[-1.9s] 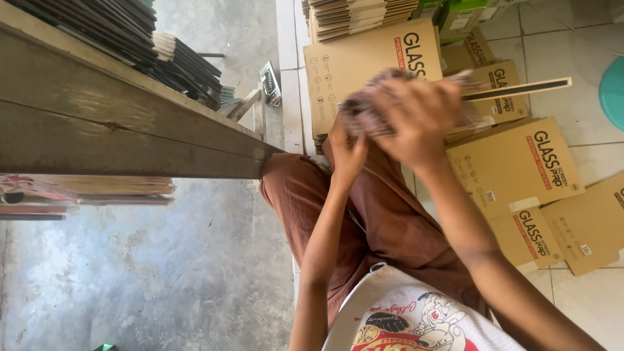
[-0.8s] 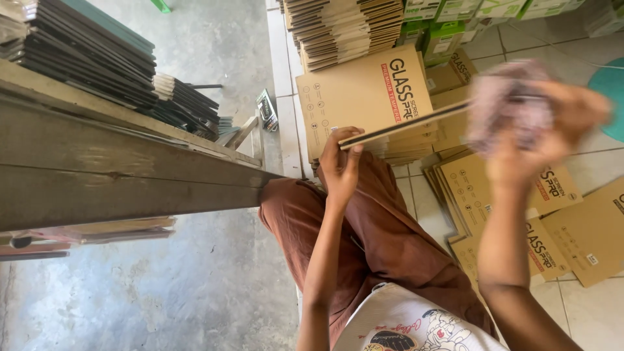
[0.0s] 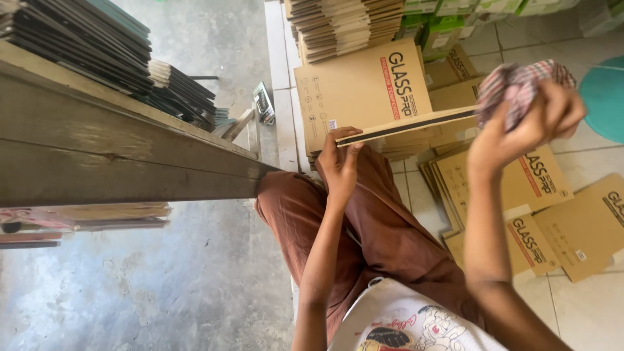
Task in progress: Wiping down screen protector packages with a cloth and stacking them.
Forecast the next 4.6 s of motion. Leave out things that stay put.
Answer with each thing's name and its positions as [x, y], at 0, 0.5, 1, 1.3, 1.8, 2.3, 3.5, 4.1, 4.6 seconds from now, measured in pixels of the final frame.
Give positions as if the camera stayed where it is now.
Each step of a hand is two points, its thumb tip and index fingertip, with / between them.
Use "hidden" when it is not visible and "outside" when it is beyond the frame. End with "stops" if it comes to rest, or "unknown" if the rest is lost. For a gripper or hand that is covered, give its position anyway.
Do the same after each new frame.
checkered cloth: [519, 90] [488, 102] [406, 124] [520, 92] [489, 88] [402, 109] [478, 75] [477, 68] [372, 105]
brown screen protector package: [444, 119] [438, 122] [445, 120] [442, 112] [441, 113] [447, 98] [415, 100] [413, 96] [417, 94]
left hand: [360, 137]/[353, 132] [357, 142]/[354, 137] [362, 141]/[359, 131] [365, 138]/[357, 132] [374, 142]/[365, 137] [365, 132]/[362, 129] [340, 127]/[339, 118] [331, 124]/[332, 113] [332, 125]/[333, 119]
right hand: [510, 87]/[509, 90] [470, 112]/[477, 115] [390, 128]/[401, 127] [503, 88]/[504, 98] [453, 93]/[463, 98] [380, 117]/[394, 111] [467, 65]/[462, 63] [463, 60]/[465, 57] [329, 114]/[337, 102]

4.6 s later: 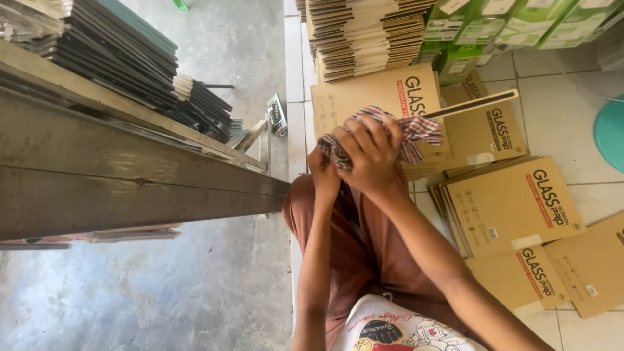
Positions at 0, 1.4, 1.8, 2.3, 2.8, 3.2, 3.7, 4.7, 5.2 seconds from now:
checkered cloth: [380, 135] [402, 116] [468, 78] [441, 84] [466, 98] [399, 132] [487, 107] [454, 128] [497, 116]
brown screen protector package: [424, 124] [426, 110] [412, 112] [425, 118] [423, 113] [417, 126] [420, 134] [418, 141] [425, 135]
left hand: [338, 147]/[340, 141] [349, 143]/[348, 131] [348, 139]/[346, 132] [366, 160]/[368, 151] [324, 147]/[315, 130] [332, 140]/[323, 134] [334, 146]/[332, 146] [331, 152]/[328, 150] [331, 154]/[325, 151]
right hand: [337, 141]/[345, 129] [373, 116]/[381, 108] [460, 81]/[476, 58] [509, 73]/[516, 60] [454, 78]/[461, 80] [357, 129]/[372, 121] [483, 100]/[484, 103] [442, 116]/[446, 112] [488, 101]/[489, 105]

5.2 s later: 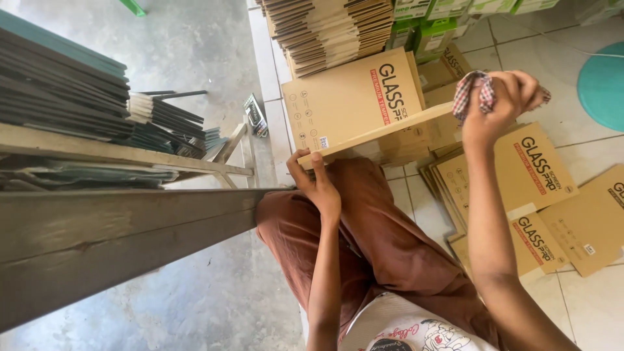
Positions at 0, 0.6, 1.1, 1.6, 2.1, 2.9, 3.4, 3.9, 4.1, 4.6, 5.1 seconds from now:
checkered cloth: [483, 95] [425, 139] [373, 166] [343, 198] [316, 185] [332, 158] [283, 165] [349, 164] [338, 201] [351, 167] [370, 144]
brown screen protector package: [409, 125] [333, 149] [330, 148] [324, 137] [322, 138] [317, 153] [320, 156] [318, 156] [322, 155] [322, 163] [318, 168]
left hand: [314, 155]/[307, 152] [282, 195]/[299, 198] [339, 206]/[350, 218] [302, 176]/[287, 157] [306, 185]/[296, 166] [289, 182]/[271, 174] [300, 183]/[279, 177] [283, 183]/[272, 175] stops
right hand: [472, 80]/[473, 84] [433, 125]/[435, 120] [366, 160]/[362, 148] [345, 180]/[344, 167] [314, 165]/[316, 153] [324, 151]/[324, 140] [276, 166]/[271, 155] [351, 166]/[345, 147] [334, 207]/[324, 179] [354, 175]/[344, 152] [358, 140]/[359, 135]

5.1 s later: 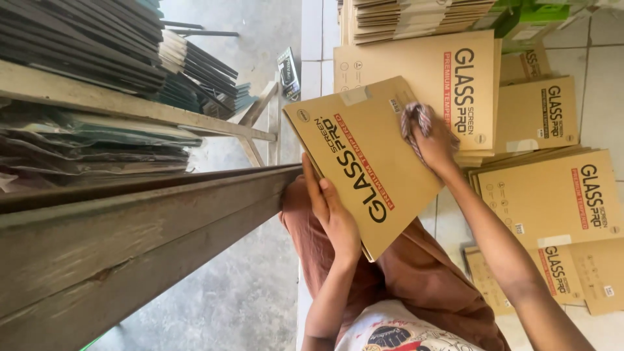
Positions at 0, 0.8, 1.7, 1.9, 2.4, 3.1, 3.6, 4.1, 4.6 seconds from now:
checkered cloth: [421, 127] [426, 140] [442, 200] [481, 227] [597, 228] [402, 188] [373, 165] [411, 127] [440, 121]
brown screen protector package: [369, 163] [372, 161] [438, 163] [549, 145] [465, 265] [390, 182] [373, 158] [377, 167] [381, 176]
left hand: [325, 178]/[307, 154] [352, 178]/[325, 152] [416, 212]/[398, 148] [430, 206]/[476, 161] [423, 243]/[463, 246] [360, 210]/[335, 182] [336, 180]/[318, 157] [338, 183]/[322, 160] [369, 198]/[331, 164]
right hand: [409, 119]/[411, 111] [423, 148]/[421, 138] [450, 197]/[449, 183] [499, 214]/[500, 202] [619, 225]/outside [410, 179]/[407, 161] [364, 168]/[366, 137] [403, 132]/[402, 116] [427, 112]/[431, 101]

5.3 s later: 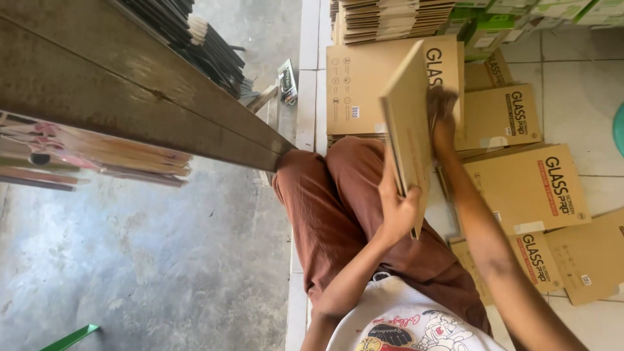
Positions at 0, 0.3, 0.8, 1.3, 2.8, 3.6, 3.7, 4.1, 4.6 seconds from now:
checkered cloth: [439, 107] [438, 190] [589, 219] [576, 270] [532, 237] [468, 106] [457, 108] [413, 118] [393, 74]
brown screen protector package: [409, 132] [400, 127] [519, 156] [597, 219] [546, 198] [562, 226] stops
left hand: [409, 185]/[390, 136] [380, 159]/[364, 140] [460, 176]/[456, 151] [549, 179]/[535, 150] [501, 169]/[505, 161] [429, 92]/[426, 69] [417, 91]/[415, 73] [387, 111]/[374, 102] [464, 132]/[464, 126]
right hand: [437, 93]/[439, 83] [424, 192]/[425, 181] [509, 209]/[544, 196] [541, 264]/[552, 263] [509, 238]/[522, 240] [429, 131]/[468, 101] [427, 125]/[462, 97] [429, 132]/[446, 112] [483, 175]/[489, 168]

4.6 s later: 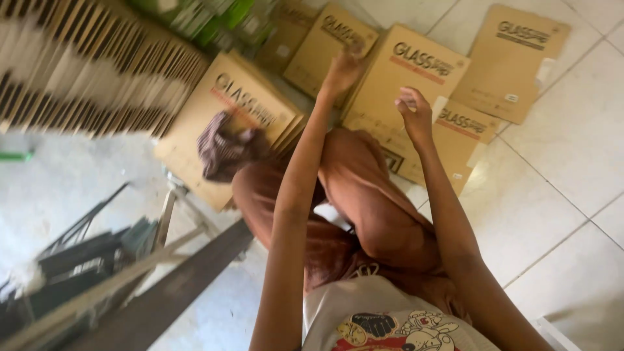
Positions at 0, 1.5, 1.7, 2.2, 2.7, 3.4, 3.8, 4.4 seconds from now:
brown screen protector package: [405, 98] [450, 110] [458, 104] [466, 99] [423, 143] [426, 139] [403, 155] [410, 156]
stack of brown screen protector packages: [402, 100] [446, 107] [456, 102] [469, 97] [440, 118] [441, 123] [421, 136] [429, 134]
left hand: [365, 59]/[364, 50] [411, 90]/[394, 66] [413, 92]/[400, 61] [433, 55]/[425, 28] [393, 101]/[407, 39] [383, 112]/[403, 47] [395, 74]/[395, 41] [416, 112]/[422, 91]
right hand: [397, 100]/[402, 87] [526, 95]/[504, 90] [544, 89]/[518, 80] [494, 120]/[508, 104] [434, 181]/[447, 163] [441, 169]/[494, 142] [439, 163]/[476, 140] [445, 175]/[485, 144]

